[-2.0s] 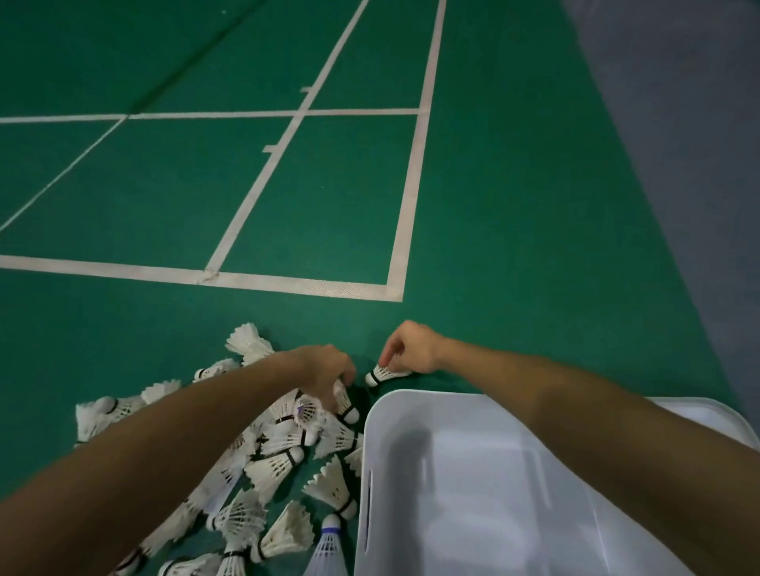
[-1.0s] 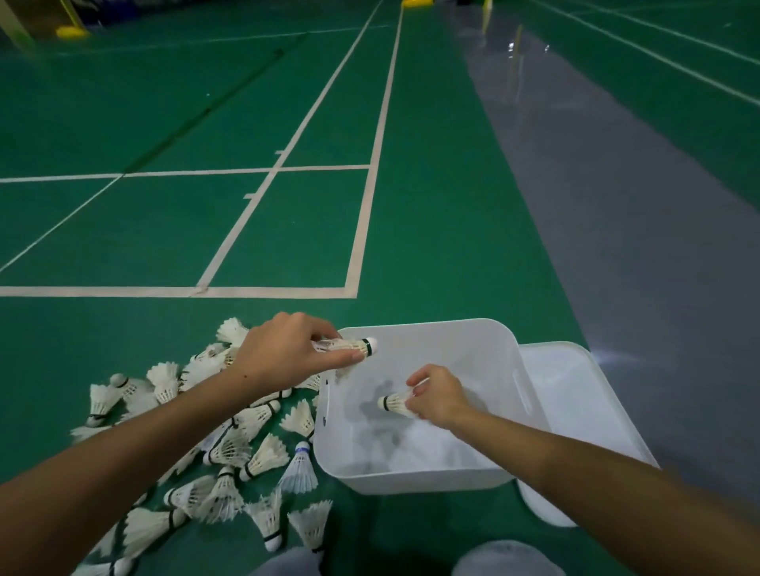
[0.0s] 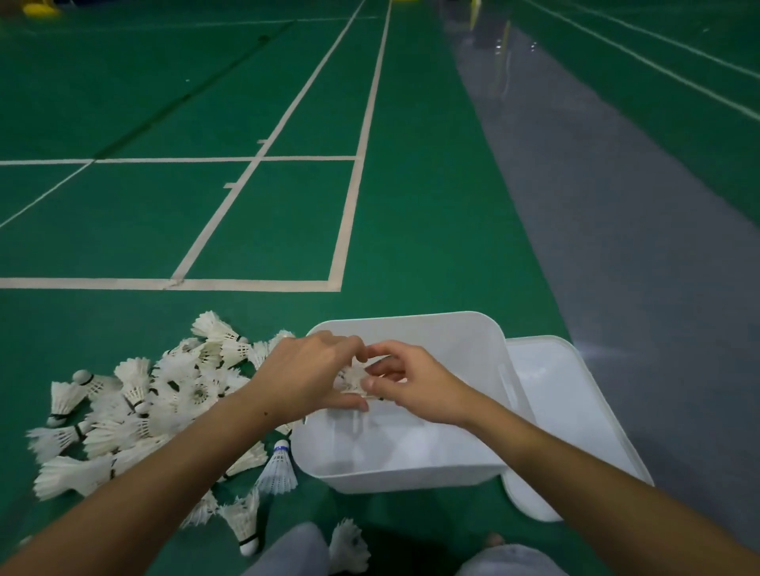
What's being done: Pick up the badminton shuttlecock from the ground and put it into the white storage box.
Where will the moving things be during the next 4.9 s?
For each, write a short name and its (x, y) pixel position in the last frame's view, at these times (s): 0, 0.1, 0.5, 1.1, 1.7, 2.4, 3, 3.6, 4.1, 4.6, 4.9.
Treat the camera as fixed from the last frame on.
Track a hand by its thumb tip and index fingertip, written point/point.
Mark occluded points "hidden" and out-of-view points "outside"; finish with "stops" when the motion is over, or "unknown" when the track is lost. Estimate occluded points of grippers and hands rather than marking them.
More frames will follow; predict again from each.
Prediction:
white shuttlecock with black band: (360, 380) (376, 390) (402, 385) (375, 387) (377, 377) hidden hidden hidden (366, 390) stops
white shuttlecock with black band: (342, 379) (346, 384) (351, 343) (349, 358) (374, 397) (415, 385) (386, 380) stops
white shuttlecock with black band: (242, 520) (242, 520) (242, 520) (242, 520) (242, 520) (242, 520) (242, 520) (242, 520) (242, 520) (261, 529) (254, 518)
left hand: (374, 400)/(365, 351) (374, 413)/(363, 352) (369, 348)/(363, 345) (356, 345)/(346, 342) (365, 388)/(356, 380) (385, 410)/(367, 383) (375, 414)/(362, 379) (379, 373)/(375, 346) (256, 452)/(257, 441) (264, 484)/(266, 476) (249, 472)/(252, 457)
right hand: (367, 381)/(363, 354) (377, 386)/(372, 349) (405, 373)/(415, 377) (374, 388)/(381, 394) (386, 383)/(390, 384) (423, 376)/(426, 378) (400, 385)/(393, 384) (401, 370)/(403, 361) (365, 539)/(356, 538) (348, 545)/(346, 535) (349, 549)/(339, 550)

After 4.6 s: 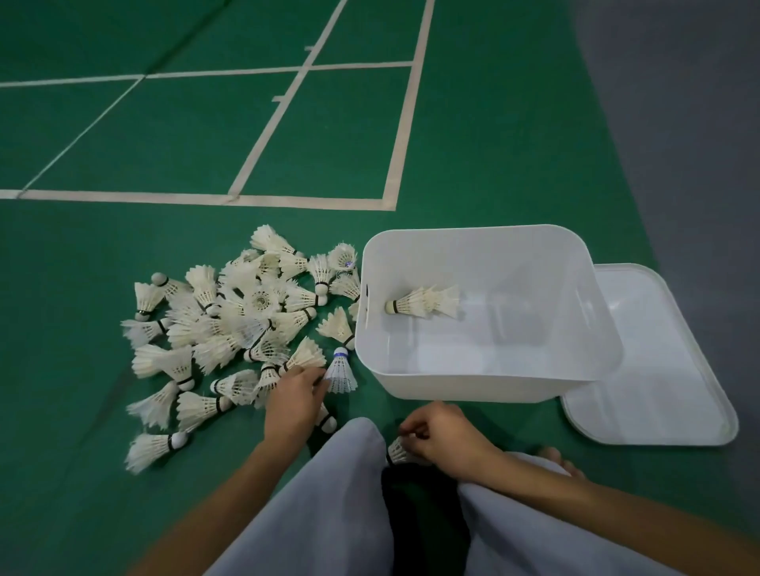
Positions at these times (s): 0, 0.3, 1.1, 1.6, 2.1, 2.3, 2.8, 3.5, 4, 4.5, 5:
white shuttlecock with black band: (401, 450) (401, 437) (494, 303) (459, 298) (454, 289) (457, 294) (457, 294) hidden hidden hidden hidden
white shuttlecock with blue band: (341, 372) (330, 362) (428, 274) (438, 328) (445, 313) (449, 311) (485, 320) (471, 296) (472, 294) (474, 292) hidden
white shuttlecock with black band: (323, 418) (318, 407) (396, 337) (413, 350) (417, 336) (419, 337) (422, 353) (415, 336) (449, 312) (509, 311) (483, 302)
left hand: (324, 382)/(326, 376) (312, 369)/(314, 357) (406, 274)/(408, 280) (414, 308)/(414, 314) (427, 303)/(416, 301) (430, 300)/(417, 302) (451, 311)/(434, 322) (442, 310)/(436, 292) (480, 287)/(470, 281) (451, 302)/(444, 284) (455, 316)/(437, 292)
right hand: (403, 439)/(401, 431) (408, 439)/(399, 439) (513, 303)/(506, 290) (479, 295)/(471, 288) (461, 297)/(464, 285) (472, 290)/(471, 282) (504, 313)/(506, 321) (473, 306)/(477, 305) (461, 322)/(443, 298) (518, 308)/(520, 312) (493, 306)/(495, 304)

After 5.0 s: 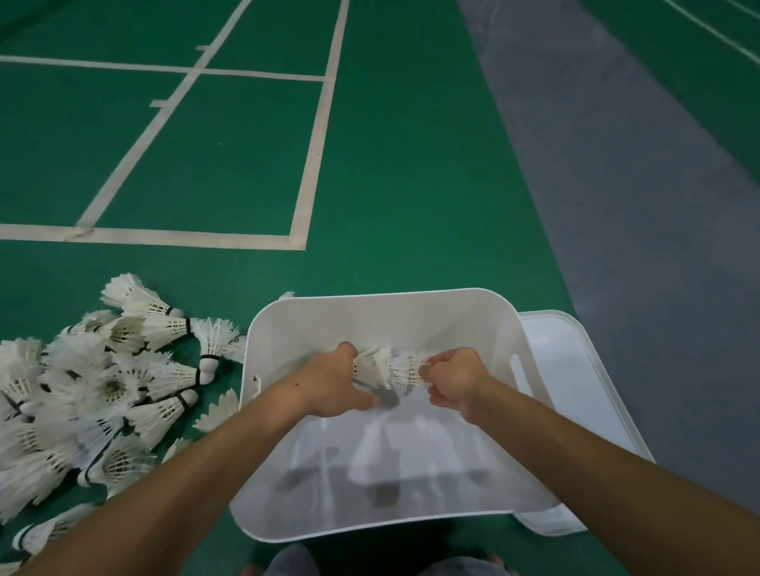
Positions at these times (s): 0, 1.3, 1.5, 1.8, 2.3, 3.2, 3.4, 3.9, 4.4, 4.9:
white shuttlecock with black band: (286, 296) (286, 296) (271, 308) (276, 308) (328, 229) (433, 377) (424, 373) (430, 368) (436, 364) (436, 364)
white shuttlecock with black band: (235, 350) (235, 350) (235, 350) (241, 332) (244, 254) (357, 425) (353, 422) (368, 423) (354, 450) (331, 481)
white shuttlecock with black band: hidden (213, 331) (217, 336) (221, 333) (191, 243) hidden hidden (358, 382) (357, 385) (356, 388)
left hand: (377, 400)/(355, 362) (239, 348)/(221, 313) (249, 363)/(239, 331) (246, 344)/(232, 344) (237, 268)/(220, 273) (352, 422)/(338, 403) (348, 419)/(336, 397) (359, 426)/(347, 407) (338, 433)/(340, 417) (331, 398)/(345, 358)
right hand: (421, 374)/(423, 369) (307, 280)/(305, 283) (286, 304)/(277, 305) (289, 300)/(277, 304) (349, 243)/(338, 235) (461, 371)/(450, 363) (443, 373)/(431, 363) (385, 424)/(372, 382) (371, 439)/(375, 438) (343, 478)/(347, 473)

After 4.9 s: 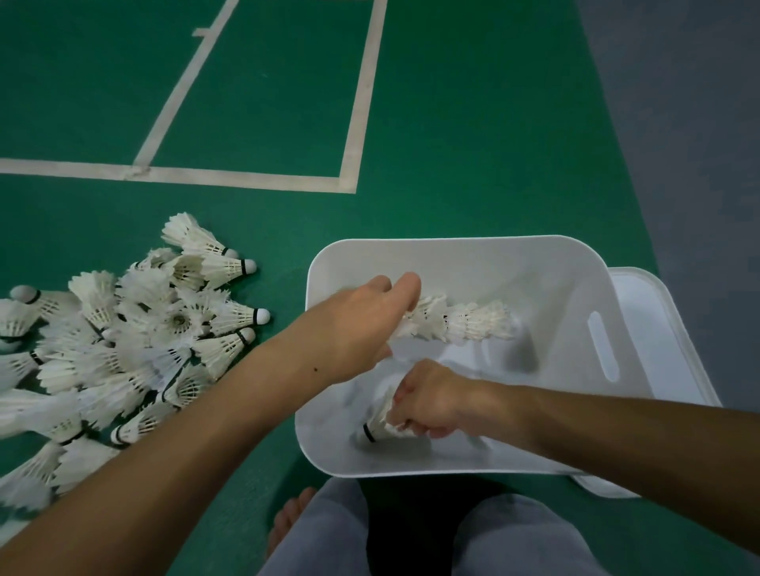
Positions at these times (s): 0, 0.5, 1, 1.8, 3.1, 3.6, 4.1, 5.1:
white shuttlecock with black band: (415, 337) (413, 340) (427, 354) (396, 424) (405, 420) (405, 420) (405, 420) hidden
white shuttlecock with black band: (308, 329) (308, 329) (308, 329) (308, 329) (308, 329) (310, 317) (276, 194) (424, 427)
white shuttlecock with black band: (277, 352) (277, 352) (277, 352) (277, 352) (277, 352) (262, 325) (205, 215) (439, 391)
white shuttlecock with black band: hidden hidden hidden hidden hidden (236, 400) (200, 322) hidden
left hand: (390, 346)/(407, 306) (395, 358)/(418, 313) (425, 389)/(442, 323) (383, 398)/(374, 398) (275, 375)/(267, 357) (255, 337)/(250, 366) (190, 238)/(214, 270) (424, 374)/(395, 391)
right hand: (397, 423)/(401, 419) (416, 420)/(416, 416) (443, 371)/(453, 380) (408, 432)/(410, 428) (297, 290)/(294, 325) (312, 309)/(302, 309) (295, 202)/(296, 195) (446, 426)/(445, 421)

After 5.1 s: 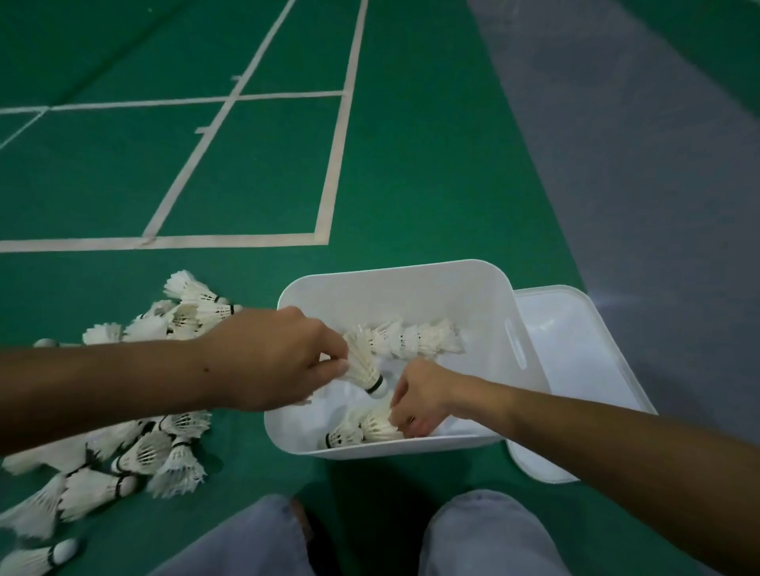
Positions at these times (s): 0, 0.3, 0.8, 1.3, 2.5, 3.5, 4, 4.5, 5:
white shuttlecock with black band: (362, 366) (357, 376) (366, 385) (419, 394) (400, 421) (400, 421) hidden hidden hidden
white shuttlecock with black band: hidden hidden hidden (315, 381) (386, 368) (428, 422) stops
white shuttlecock with black band: (230, 351) (230, 351) (230, 351) (230, 351) (230, 351) (230, 351) (230, 351) (230, 351) (247, 348)
left hand: (352, 355)/(333, 371) (350, 373)/(340, 375) (367, 365)/(359, 365) (387, 361)/(369, 358) (415, 335)/(400, 333) (372, 389)/(374, 383) (200, 319)/(203, 324) (201, 380)/(184, 361) (203, 383)/(194, 366)
right hand: (400, 422)/(401, 420) (404, 418)/(414, 420) (374, 378)/(376, 369) (433, 391)/(436, 390) (398, 371)/(405, 362) (440, 429)/(447, 426) (297, 327)/(297, 326) (223, 328)/(217, 333) (233, 345)/(228, 341)

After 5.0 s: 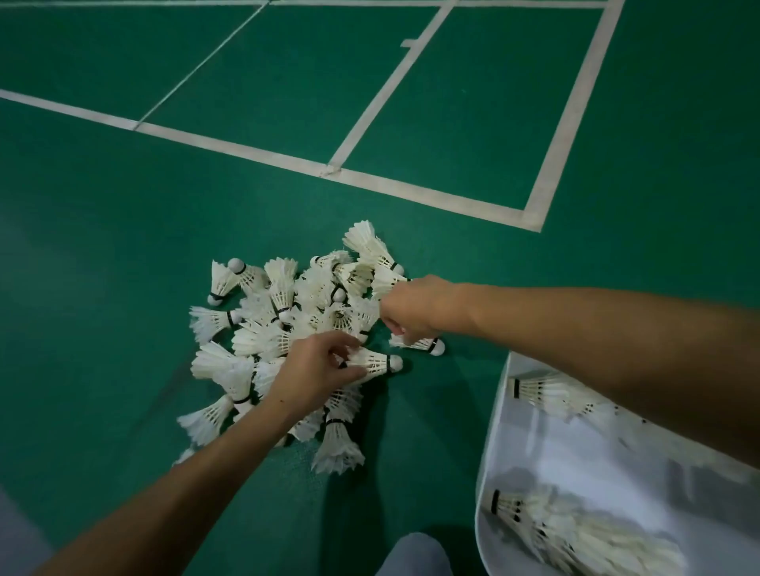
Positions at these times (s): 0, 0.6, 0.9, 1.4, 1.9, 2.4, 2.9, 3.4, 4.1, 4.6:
white shuttlecock with black band: (417, 342) (459, 307) (665, 379) outside outside outside outside outside hidden hidden
white shuttlecock with black band: (372, 363) (399, 320) (544, 374) (673, 545) (664, 522) (672, 542) (692, 564) outside outside outside
left hand: (367, 371)/(360, 345) (377, 331)/(372, 305) (494, 368)/(510, 339) (649, 515)/(673, 503) (637, 500)/(636, 464) (649, 509)/(647, 484) (678, 504)/(661, 466) (611, 517)/(618, 496) (609, 528)/(612, 496) (686, 542)/(718, 550)
right hand: (406, 336)/(401, 329) (468, 301)/(479, 304) (684, 364)/(692, 372) outside outside/(688, 567) (708, 539)/(694, 458) (698, 548)/(714, 540) outside outside (706, 538)/(670, 467)

